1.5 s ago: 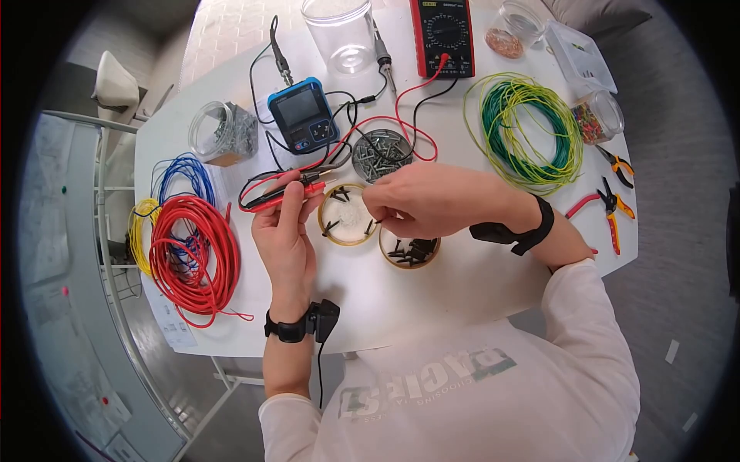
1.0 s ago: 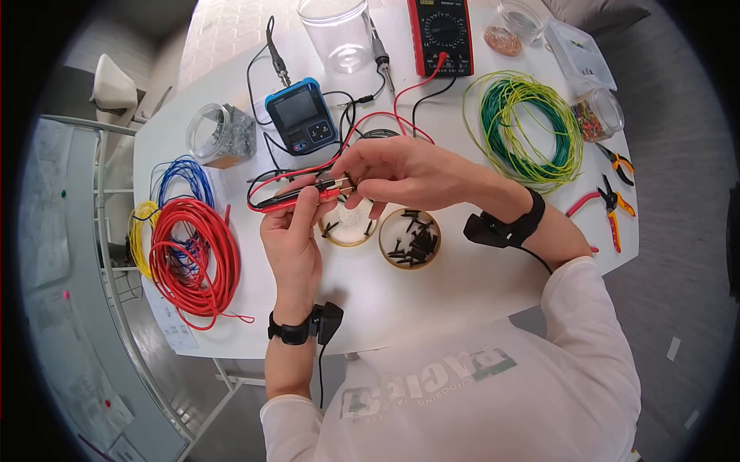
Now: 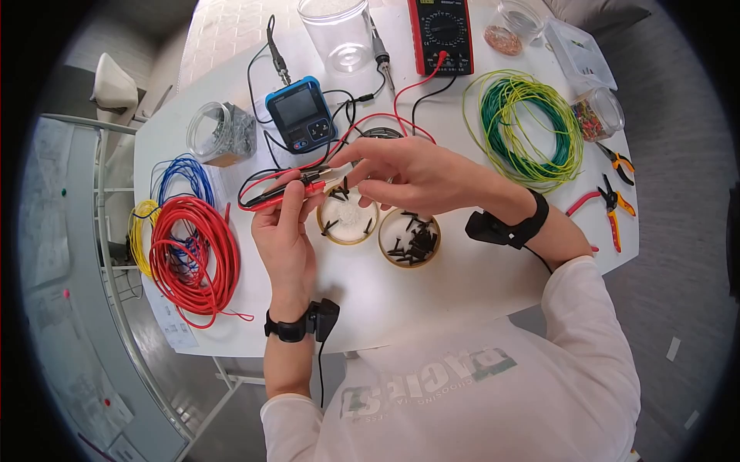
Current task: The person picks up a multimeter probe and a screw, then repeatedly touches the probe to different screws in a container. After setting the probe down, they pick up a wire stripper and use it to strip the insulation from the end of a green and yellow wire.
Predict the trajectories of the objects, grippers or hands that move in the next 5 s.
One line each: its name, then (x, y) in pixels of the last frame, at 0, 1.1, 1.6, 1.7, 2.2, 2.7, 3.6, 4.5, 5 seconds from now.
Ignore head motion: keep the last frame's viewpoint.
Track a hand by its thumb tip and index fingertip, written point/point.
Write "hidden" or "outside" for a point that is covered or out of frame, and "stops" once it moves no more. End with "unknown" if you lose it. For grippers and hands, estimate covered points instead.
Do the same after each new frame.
small black screw: hidden (368, 213) (348, 181) (349, 182) (345, 181) hidden hidden hidden hidden
right hand: (370, 189)/(342, 174) (384, 221)/(367, 221) (363, 183)/(338, 178) (364, 184)/(340, 180) (363, 184)/(339, 176) (371, 201)/(368, 198) (400, 246)/(400, 238) (362, 190)/(335, 180) (363, 192)/(334, 180)

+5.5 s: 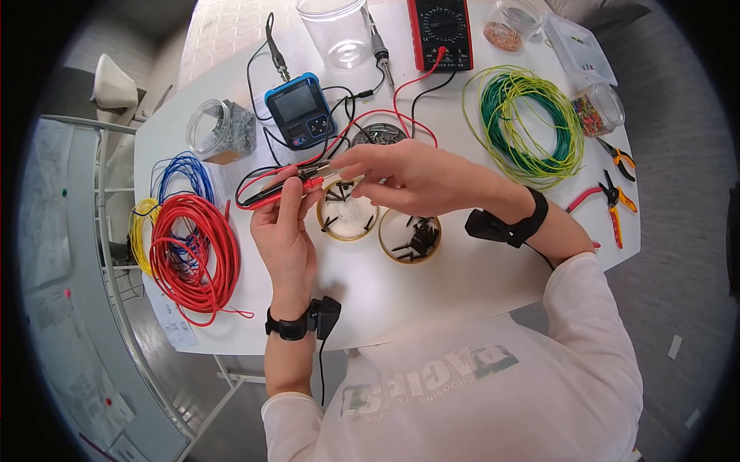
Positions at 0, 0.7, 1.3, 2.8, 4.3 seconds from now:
small black screw: hidden hidden (357, 187) (349, 169) hidden
right hand: (369, 190)/(343, 174) (407, 246)/(407, 237) (372, 191)/(359, 194) (367, 182)/(337, 166) (365, 186)/(350, 190)

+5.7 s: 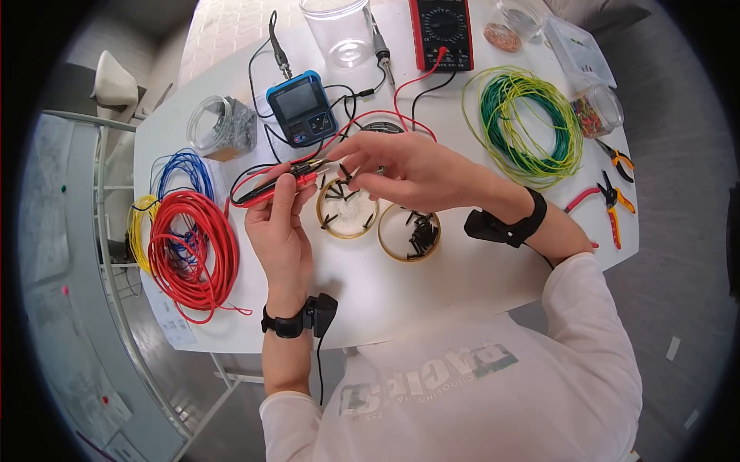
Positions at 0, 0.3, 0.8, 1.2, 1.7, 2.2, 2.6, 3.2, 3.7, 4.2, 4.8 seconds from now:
red and black multimeter probes: (284, 180) (262, 179) (247, 180) (247, 180) (260, 182) (270, 183) (281, 185) (296, 186) stops
small black screw: (346, 172) (344, 185) (325, 182) (313, 180) hidden hidden hidden hidden hidden hidden hidden
small black screw: hidden hidden hidden hidden hidden hidden (358, 181) (344, 167) (343, 170) stops
left hand: (285, 179)/(288, 165) (258, 179)/(261, 164) (241, 182)/(248, 165) (242, 181)/(248, 164) (256, 182)/(262, 165) (270, 182)/(273, 166) (283, 184)/(284, 166) (298, 185)/(300, 169) stops
right hand: (365, 181)/(337, 165) (355, 189)/(348, 181) (323, 175)/(329, 170) (327, 171)/(331, 166) (395, 212)/(398, 205) (408, 223)/(405, 216) (372, 186)/(352, 184) (360, 172)/(331, 161) (359, 178)/(329, 167) stops

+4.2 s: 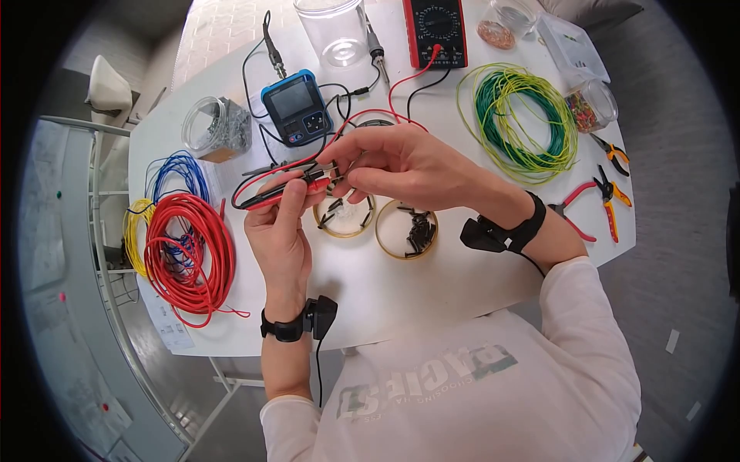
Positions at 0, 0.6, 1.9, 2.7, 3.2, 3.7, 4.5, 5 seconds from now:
small black screw: hidden hidden (372, 208) (344, 168) (341, 172) (341, 170) hidden hidden
left hand: (295, 185)/(297, 171) (293, 185)/(297, 170) (278, 185)/(285, 169) (292, 185)/(299, 170) (293, 185)/(300, 170) (291, 185)/(298, 169) (280, 186)/(286, 169) (280, 186)/(286, 169)
right hand: (354, 178)/(324, 166) (356, 177)/(325, 166) (390, 206)/(384, 203) (361, 176)/(334, 164) (360, 182)/(327, 169) (359, 182)/(328, 165) (414, 212)/(416, 210) (421, 214)/(426, 214)

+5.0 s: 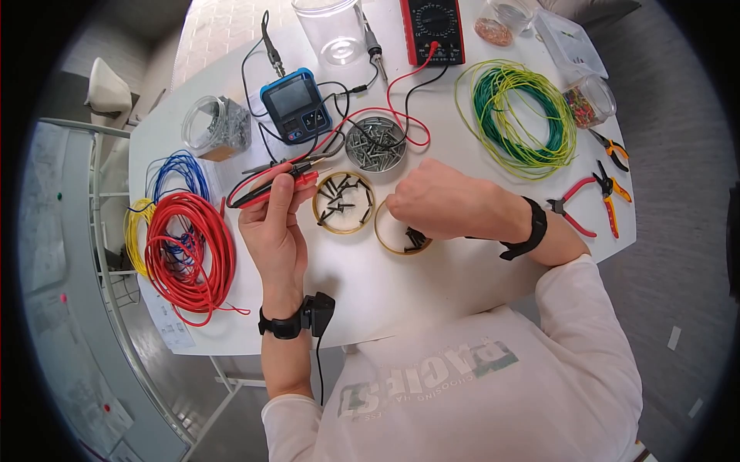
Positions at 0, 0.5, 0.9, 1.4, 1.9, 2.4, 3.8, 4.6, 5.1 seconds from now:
small black screw: hidden (389, 219) (356, 187) (344, 168) (342, 168) (341, 169) hidden hidden hidden
left hand: (279, 182)/(285, 165) (282, 180)/(285, 165) (282, 182)/(289, 165) (295, 181)/(302, 167) (295, 181)/(302, 165) (294, 181)/(300, 165) (281, 182)/(287, 165) (298, 182)/(304, 166) (298, 181)/(305, 167)
right hand: (421, 209)/(425, 209) (408, 212)/(408, 204) (375, 195)/(358, 193) (357, 176)/(332, 168) (359, 179)/(331, 167) (359, 181)/(326, 166) (413, 207)/(415, 205) (360, 167)/(337, 166) (364, 174)/(331, 168)

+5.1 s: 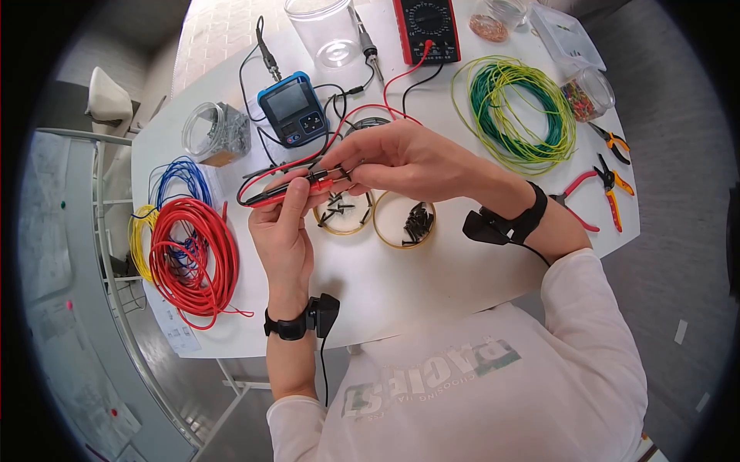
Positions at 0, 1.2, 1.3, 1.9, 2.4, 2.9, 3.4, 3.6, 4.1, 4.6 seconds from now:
left hand: (296, 184)/(303, 169) (282, 183)/(286, 168) stops
right hand: (360, 175)/(328, 169) (402, 222)/(397, 212) (407, 227)/(403, 215) (405, 234)/(407, 228) (401, 232)/(400, 227) (399, 231)/(398, 225) (352, 172)/(337, 175) (353, 171)/(330, 170) (364, 175)/(330, 171) (357, 172)/(332, 166)

